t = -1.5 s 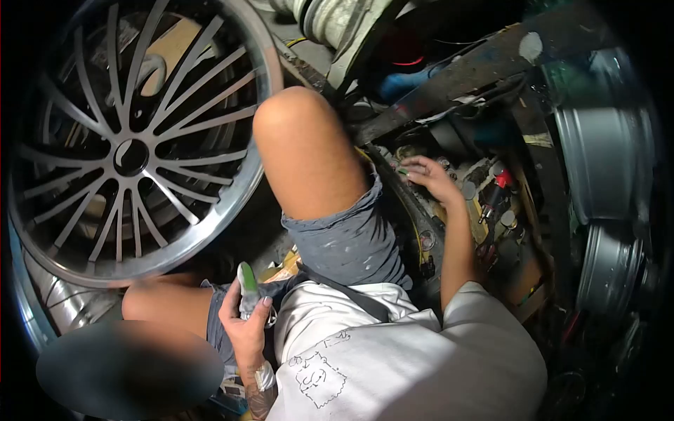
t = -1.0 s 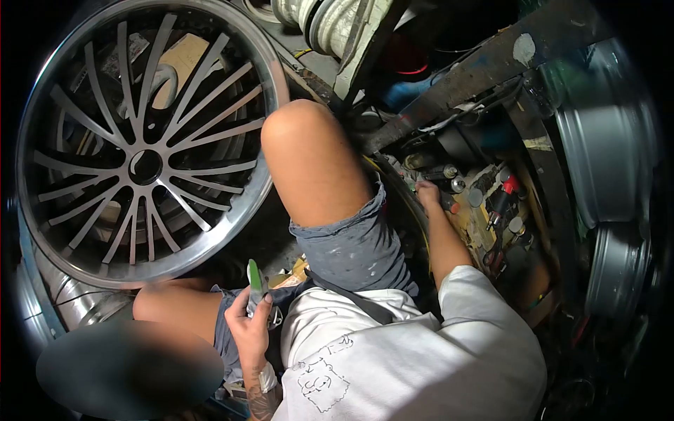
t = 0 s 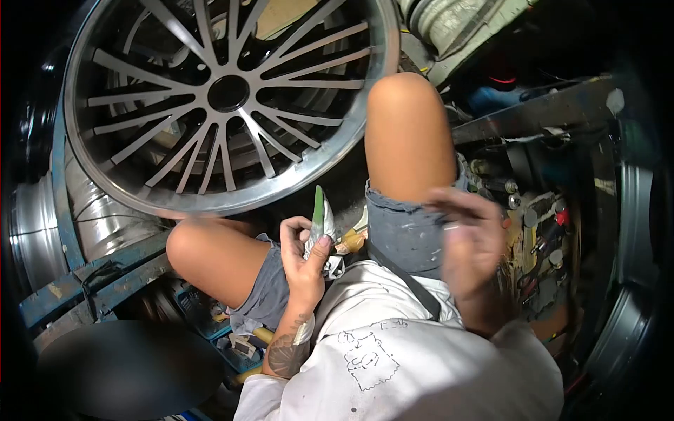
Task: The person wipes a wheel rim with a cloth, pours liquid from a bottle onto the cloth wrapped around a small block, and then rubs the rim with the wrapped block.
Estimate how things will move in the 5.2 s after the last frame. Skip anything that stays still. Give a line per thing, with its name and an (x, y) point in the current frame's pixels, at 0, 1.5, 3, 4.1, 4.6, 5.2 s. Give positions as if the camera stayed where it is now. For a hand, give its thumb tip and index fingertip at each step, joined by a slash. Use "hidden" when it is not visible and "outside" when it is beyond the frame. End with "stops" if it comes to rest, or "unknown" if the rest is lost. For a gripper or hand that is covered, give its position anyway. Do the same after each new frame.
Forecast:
silver multi-spoke wheel rim: (229, 89) (229, 89) (229, 89) (241, 83) (246, 78) (234, 77)
small green block wrapped in gray cloth: (320, 221) (333, 199) (308, 205) (332, 184) (327, 161) (326, 128)
left hand: (324, 232)/(315, 231) (353, 243)/(339, 229) (320, 238)/(327, 212) (55, 107)/(59, 98) (71, 97)/(71, 93) (70, 109)/(70, 105)
right hand: (450, 231)/(453, 188) (334, 229)/(326, 179) (322, 220)/(304, 180) (334, 186)/(323, 159) (332, 176)/(328, 150) (334, 134)/(325, 120)

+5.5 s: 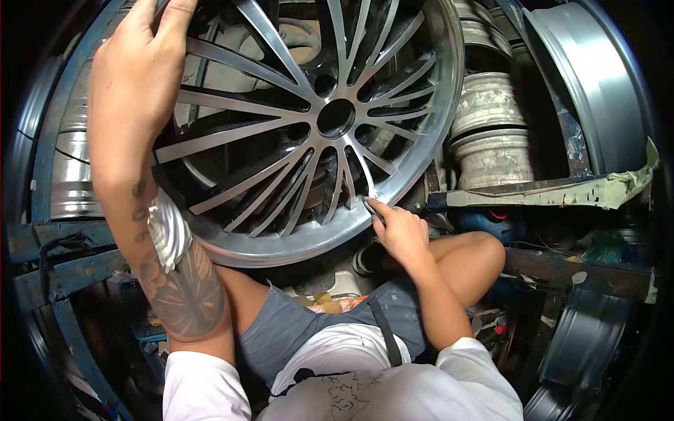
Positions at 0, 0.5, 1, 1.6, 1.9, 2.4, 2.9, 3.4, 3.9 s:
silver multi-spoke wheel rim: (324, 116) (327, 121) (328, 124) (318, 120) (310, 116) (297, 115) (301, 118) stops
small green block wrapped in gray cloth: (373, 208) (370, 207) (361, 213) (370, 226) (354, 220) (359, 204) (357, 204) (362, 203) (363, 217)
left hand: outside outside/(166, 5) outside/(167, 17) outside/(154, 14) (154, 16)/(146, 43) (139, 33)/(136, 57) (141, 32)/(140, 60) (150, 47)/(139, 74) (137, 56)/(145, 78)
right hand: (377, 221)/(373, 200) (376, 221)/(371, 203) (369, 222)/(366, 216) (374, 236)/(370, 217) (358, 231)/(354, 218) (367, 216)/(361, 203) (364, 212)/(363, 203) (367, 217)/(368, 203) (367, 228)/(365, 217)

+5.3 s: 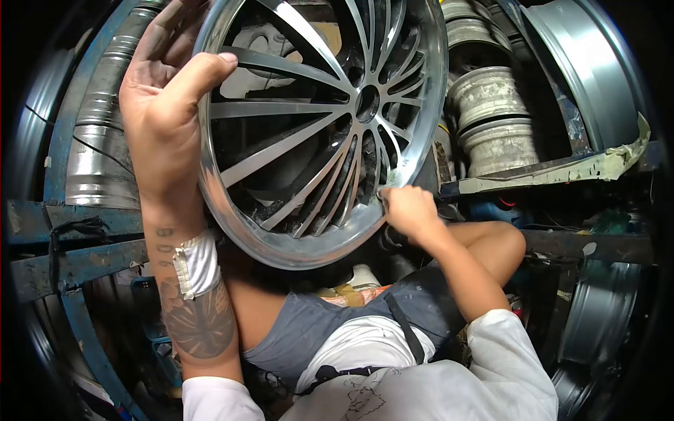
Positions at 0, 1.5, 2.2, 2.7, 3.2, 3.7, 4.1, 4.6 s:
silver multi-spoke wheel rim: (342, 109) (381, 88) (363, 89) (368, 94) (344, 98) (309, 108) (314, 109) (340, 105)
left hand: (233, 61)/outside (228, 24)/outside (218, 63)/outside (232, 34)/outside (179, 58)/(165, 19) (139, 103)/(123, 64) (142, 99)/(126, 59) (167, 68)/(153, 28)
right hand: (391, 202)/(389, 201) (403, 196)/(392, 187) (398, 199)/(391, 195) (398, 201)/(388, 195) (393, 204)/(384, 199) (389, 199)/(388, 202) (389, 202)/(386, 202) (389, 207)/(383, 204)

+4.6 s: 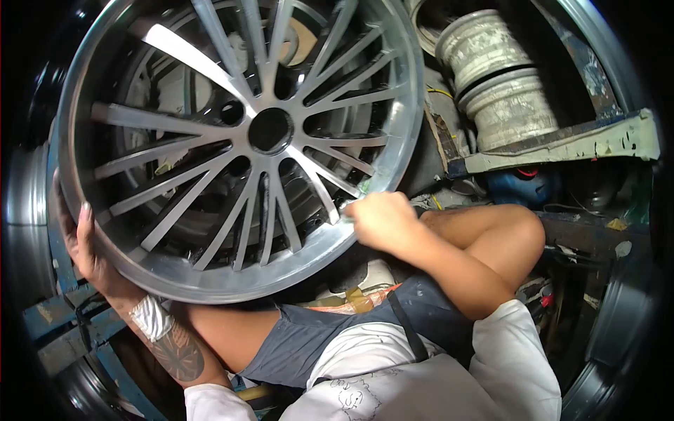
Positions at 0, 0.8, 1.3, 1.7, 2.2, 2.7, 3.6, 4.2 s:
silver multi-spoke wheel rim: (256, 135) (192, 164) (148, 197) (167, 186) (136, 205) (133, 213) (141, 210) (152, 204)
small green block wrapped in gray cloth: (350, 213) (350, 215) (349, 215) (355, 205) (351, 214) (355, 220) (374, 210) (382, 197)
left hand: (79, 206)/(62, 173) (77, 183)/(67, 144) (79, 202)/(58, 151) (82, 196)/(73, 150) (72, 206)/(58, 149) (66, 208)/(51, 155) (82, 206)/(56, 161) (83, 198)/(57, 162)
right hand: (360, 222)/(355, 218) (357, 230)/(357, 216) (354, 230)/(357, 216) (359, 217)/(362, 202) (357, 224)/(363, 215) (360, 232)/(363, 217) (377, 224)/(373, 206) (383, 211)/(380, 194)

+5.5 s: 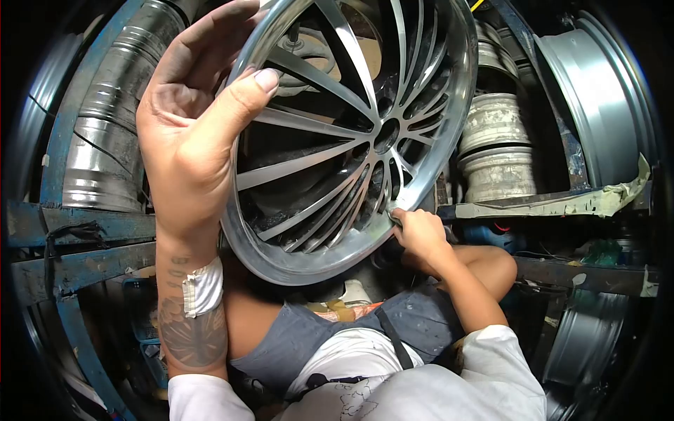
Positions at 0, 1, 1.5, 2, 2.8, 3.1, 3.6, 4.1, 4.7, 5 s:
silver multi-spoke wheel rim: (364, 137) (371, 148) (387, 139) (388, 129) (386, 129) (384, 131) (381, 133) (376, 140) (372, 147) (374, 147)
small green block wrapped in gray cloth: (396, 217) (391, 216) (400, 211) (395, 207) (404, 206) (402, 213) (396, 216) (390, 227) (374, 228) (379, 225)
left hand: (254, 72)/(234, 9) (244, 71)/(213, 13) (237, 69)/(212, 16) (220, 70)/(214, 17) (223, 67)/(214, 17) (231, 64)/(220, 16) (238, 62)/(216, 15) (236, 70)/(214, 23) (234, 68)/(219, 15) (236, 66)/(234, 19)
right hand: (403, 227)/(401, 216) (396, 226)/(396, 214) (405, 224)/(401, 210) (404, 219)/(398, 211) (411, 218)/(404, 212) (405, 229)/(403, 215) (403, 226)/(401, 216) (394, 238)/(392, 227) (383, 241)/(379, 231) (389, 236)/(382, 224)

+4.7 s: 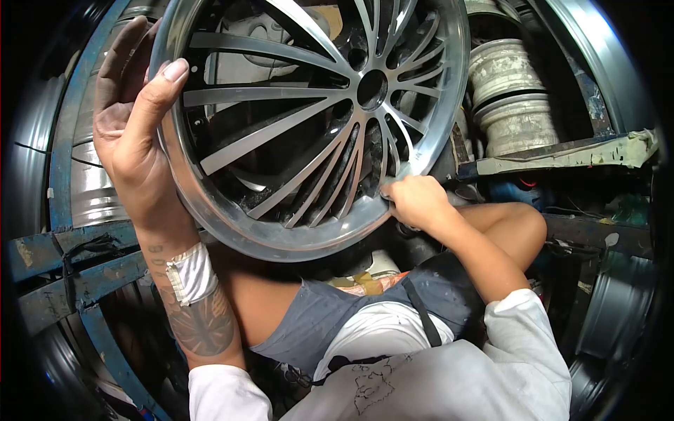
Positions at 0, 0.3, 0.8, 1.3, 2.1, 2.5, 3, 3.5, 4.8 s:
silver multi-spoke wheel rim: (341, 102) (344, 101) (344, 101) (335, 101) (328, 100) (334, 104) (343, 101) (340, 103) (348, 104)
small green block wrapped in gray cloth: (386, 194) (393, 190) (399, 183) (396, 182) (394, 185) (399, 183) (397, 187) (390, 200) (397, 193)
left hand: (168, 65)/(151, 25) (169, 63)/(166, 22) (171, 68)/(165, 30) (162, 71)/(158, 33) (160, 73)/(146, 39) (162, 75)/(151, 33) (165, 71)/(153, 35) (162, 73)/(156, 34) (170, 77)/(152, 38)
right hand: (398, 207)/(393, 196) (403, 200)/(396, 188) (405, 194)/(400, 180) (402, 191)/(402, 184) (402, 197)/(398, 189) (402, 195)/(396, 183) (403, 197)/(397, 186) (402, 209)/(396, 199) (402, 206)/(398, 194)

